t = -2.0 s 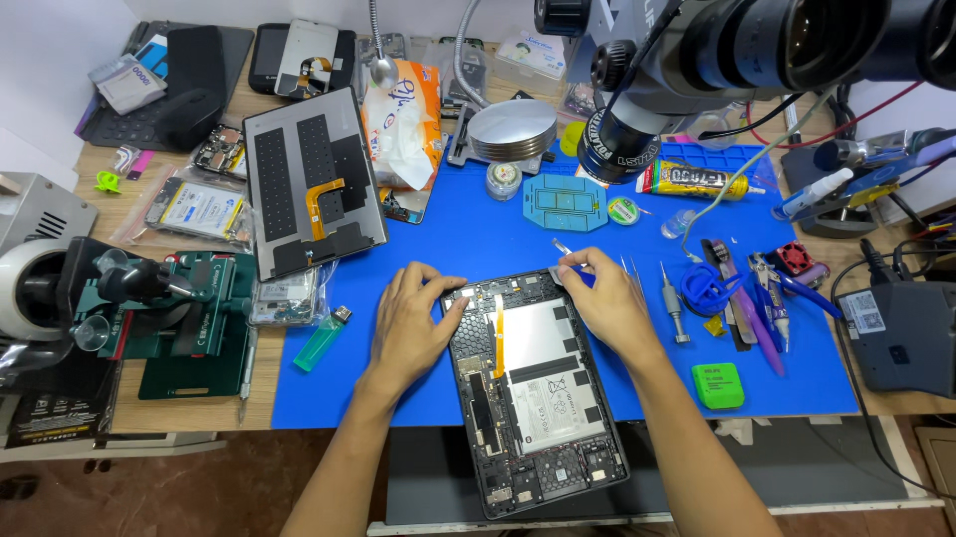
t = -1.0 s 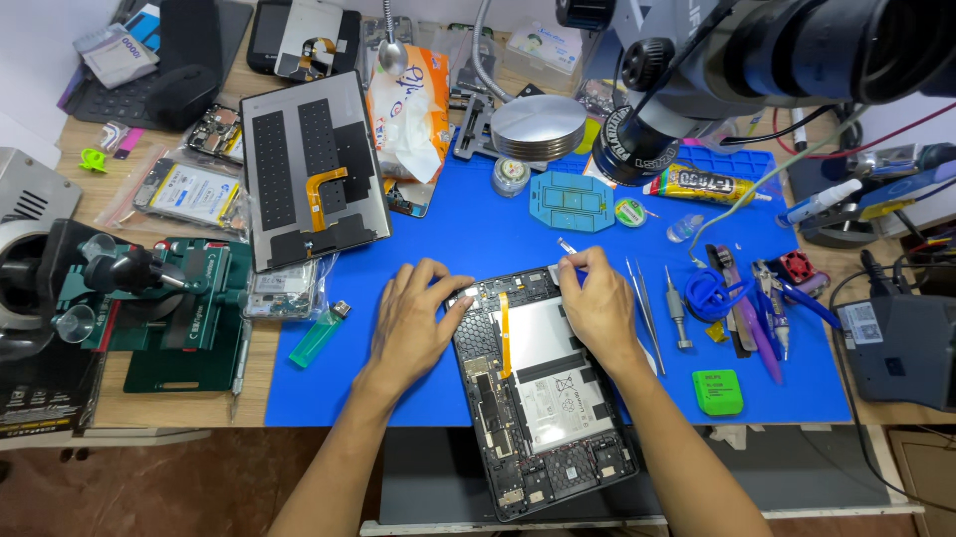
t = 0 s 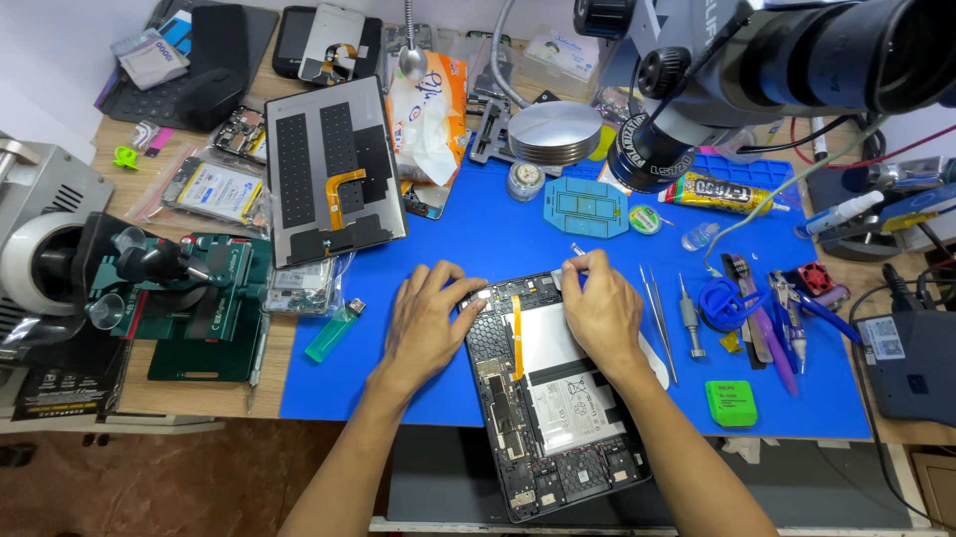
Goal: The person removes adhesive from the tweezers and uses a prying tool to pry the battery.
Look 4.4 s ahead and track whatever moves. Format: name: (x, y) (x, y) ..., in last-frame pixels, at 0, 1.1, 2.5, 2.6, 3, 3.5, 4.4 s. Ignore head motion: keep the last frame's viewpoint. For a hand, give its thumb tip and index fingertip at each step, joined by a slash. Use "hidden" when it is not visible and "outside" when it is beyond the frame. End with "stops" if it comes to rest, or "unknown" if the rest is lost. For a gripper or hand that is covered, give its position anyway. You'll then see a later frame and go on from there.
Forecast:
blue prying tool with metal blade: (575, 277) (564, 280) (525, 289) (513, 291) (520, 289) (483, 293) (652, 409)
left hand: (483, 302)/(485, 290) (484, 303)/(484, 289) (486, 303)/(486, 288) (484, 304)/(485, 289) (483, 303)/(484, 288) (479, 306)/(478, 277) (621, 408)/(617, 411)
right hand: (569, 267)/(574, 270) (558, 290)/(558, 274) (519, 295)/(528, 288) (509, 296)/(518, 291) (517, 295)/(530, 290) (478, 305)/(491, 301) (628, 433)/(648, 380)

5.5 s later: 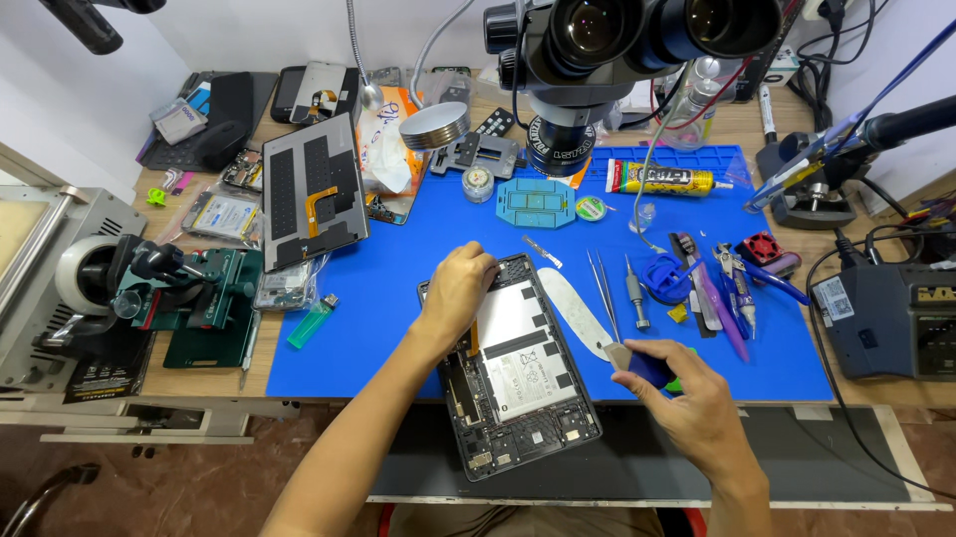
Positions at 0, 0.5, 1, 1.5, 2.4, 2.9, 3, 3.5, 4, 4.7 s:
opened tablet with exposed battery: (509, 362) (509, 362) (509, 362) (509, 362) (509, 362) (509, 362) (509, 362) (509, 362) (504, 359) (459, 380)
blue prying tool with metal blade: (642, 365) (646, 345) (613, 399) (615, 414) (680, 414) (667, 414) (670, 419) (647, 405) (609, 419) (543, 455)
left hand: (498, 268)/(493, 268) (495, 240)/(494, 248) (567, 376)/(573, 397) (563, 421)/(581, 437) (591, 494)/(580, 500) (614, 492)/(581, 496) (572, 488)/(593, 467) (576, 431)/(566, 436) (434, 306)/(445, 305) (418, 316)/(416, 298)
right hand: (618, 384)/(627, 346) (630, 351)/(626, 314) (570, 403)/(568, 376) (577, 407)/(576, 404) (645, 401)/(632, 375) (636, 400)/(624, 374) (630, 405)/(631, 416) (604, 389)/(607, 408) (583, 408)/(579, 415) (516, 452)/(518, 421)

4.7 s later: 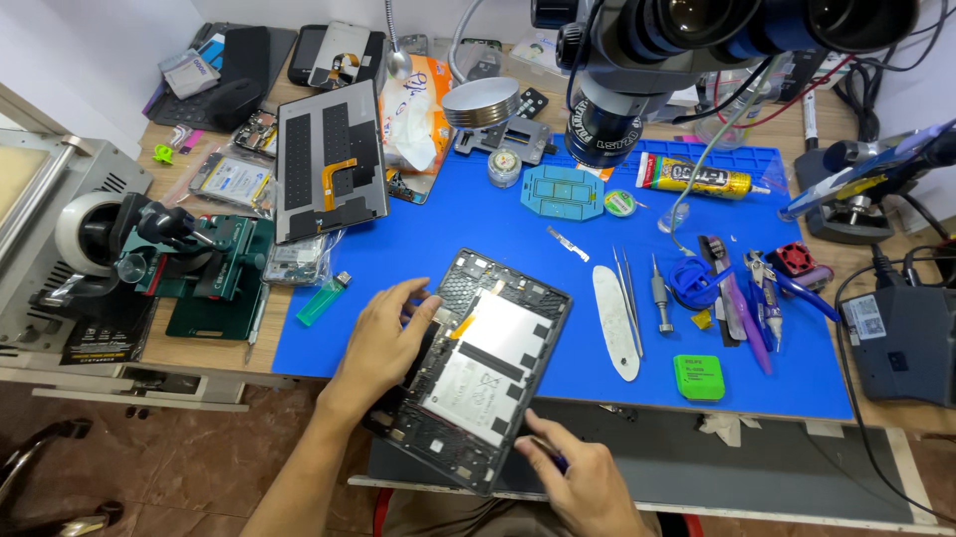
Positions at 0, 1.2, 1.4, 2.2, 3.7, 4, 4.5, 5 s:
opened tablet with exposed battery: (469, 368) (467, 325) stops
blue prying tool with metal blade: (550, 450) (598, 393) (621, 379) (643, 337) (586, 310) stops
left hand: (433, 300)/(430, 280) (385, 256)/(382, 244) (397, 263)/(384, 247) (507, 286)/(513, 248) (549, 369)/(546, 340) stops
right hand: (523, 446)/(525, 414) (572, 383)/(572, 386) (589, 361)/(601, 386) (618, 334)/(636, 309) (571, 305)/(589, 296) stops

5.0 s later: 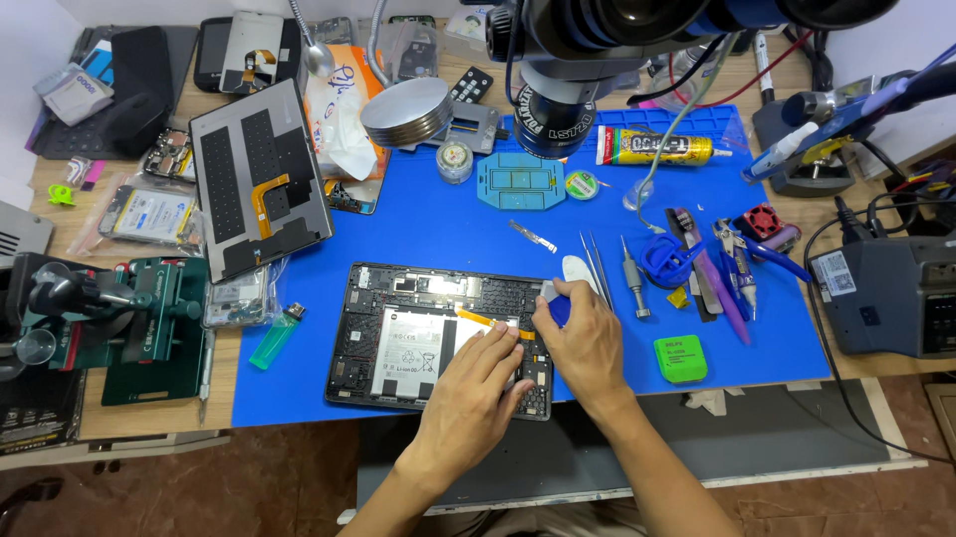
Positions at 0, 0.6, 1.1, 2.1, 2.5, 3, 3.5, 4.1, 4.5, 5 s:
blue prying tool with metal blade: (557, 306) (551, 305) (554, 303) (555, 304) (549, 302) (546, 300) (536, 299) (530, 298) (532, 300) (511, 296)
right hand: (540, 303)/(558, 288) (534, 304)/(552, 288) (537, 304)/(554, 286) (538, 302)/(556, 284) (532, 301)/(549, 284) (531, 300)/(548, 281) (520, 298)/(539, 283) (513, 296)/(531, 284) (517, 297)/(534, 286) (496, 295)/(515, 285)

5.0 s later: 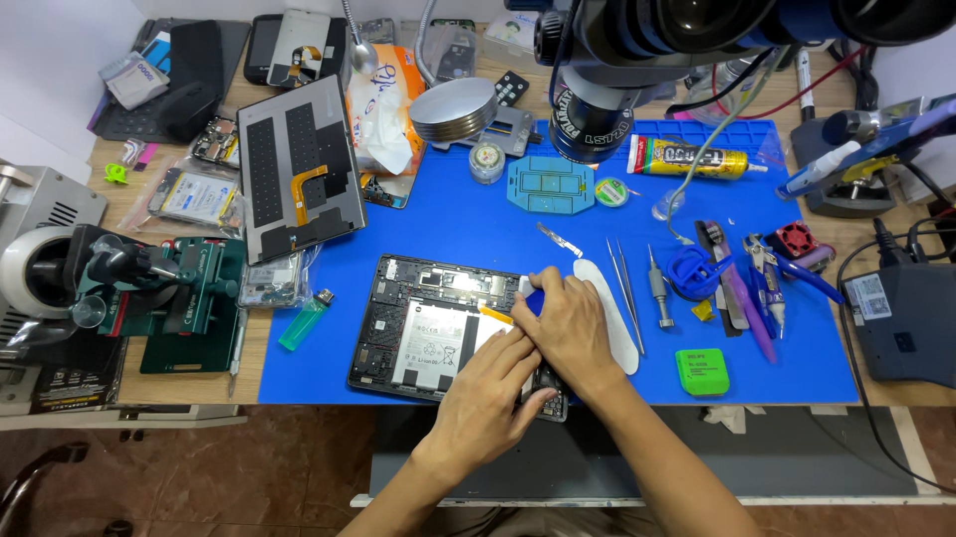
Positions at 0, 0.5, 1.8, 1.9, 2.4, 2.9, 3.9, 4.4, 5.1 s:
blue prying tool with metal blade: (533, 298) (535, 298) (503, 289) (503, 289) (503, 288) (501, 290) (568, 287) (616, 378) (652, 364)
left hand: (559, 389)/(548, 347) (556, 392)/(547, 352) (551, 391)/(532, 378) (551, 390)/(534, 375) (549, 390)/(530, 379) (546, 392)/(533, 372) (544, 381)/(537, 342) (556, 387)/(560, 375) (540, 327)/(536, 320)
right hand: (519, 297)/(537, 287) (520, 295)/(541, 288) (491, 288)/(507, 282) (490, 289)/(507, 282) (484, 288)/(503, 279) (484, 289)/(505, 283) (544, 282)/(546, 268) (586, 371)/(571, 382) (663, 348)/(660, 373)

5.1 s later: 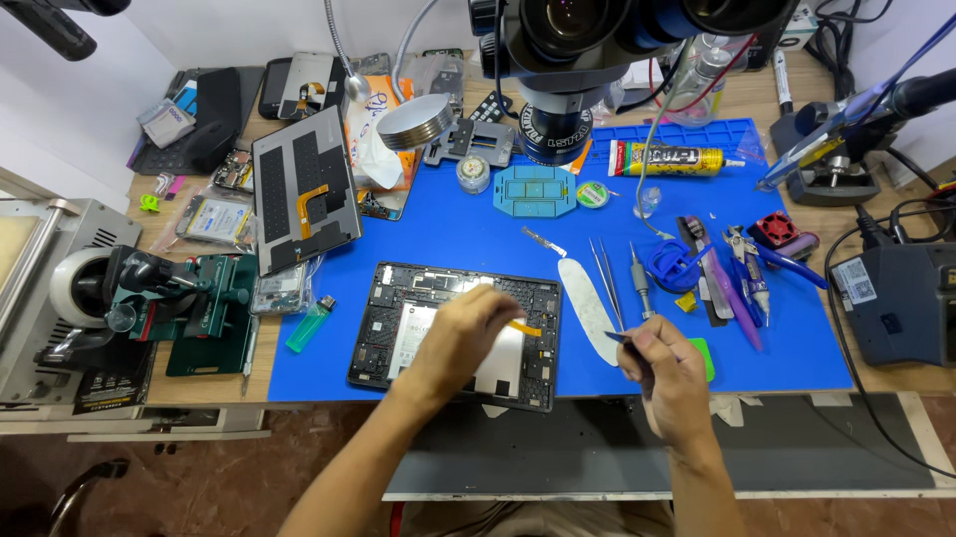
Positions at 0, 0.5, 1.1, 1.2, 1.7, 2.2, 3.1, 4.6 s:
blue prying tool with metal blade: (632, 349) (660, 356) (661, 357) (660, 355) (626, 355) (609, 354) (613, 355) (570, 405)
left hand: (522, 317)/(517, 311) (490, 274)/(491, 288) (502, 265)/(497, 267) (508, 271)/(499, 273) (522, 356)/(489, 365) (501, 277)/(497, 279) (501, 273)/(495, 268) (498, 369)/(518, 344)
right hand: (641, 333)/(639, 358) (661, 340)/(660, 369) (662, 345)/(658, 378) (662, 347)/(657, 377) (608, 340)/(601, 334) (588, 338)/(598, 333) (589, 344)/(599, 334) (536, 392)/(536, 388)

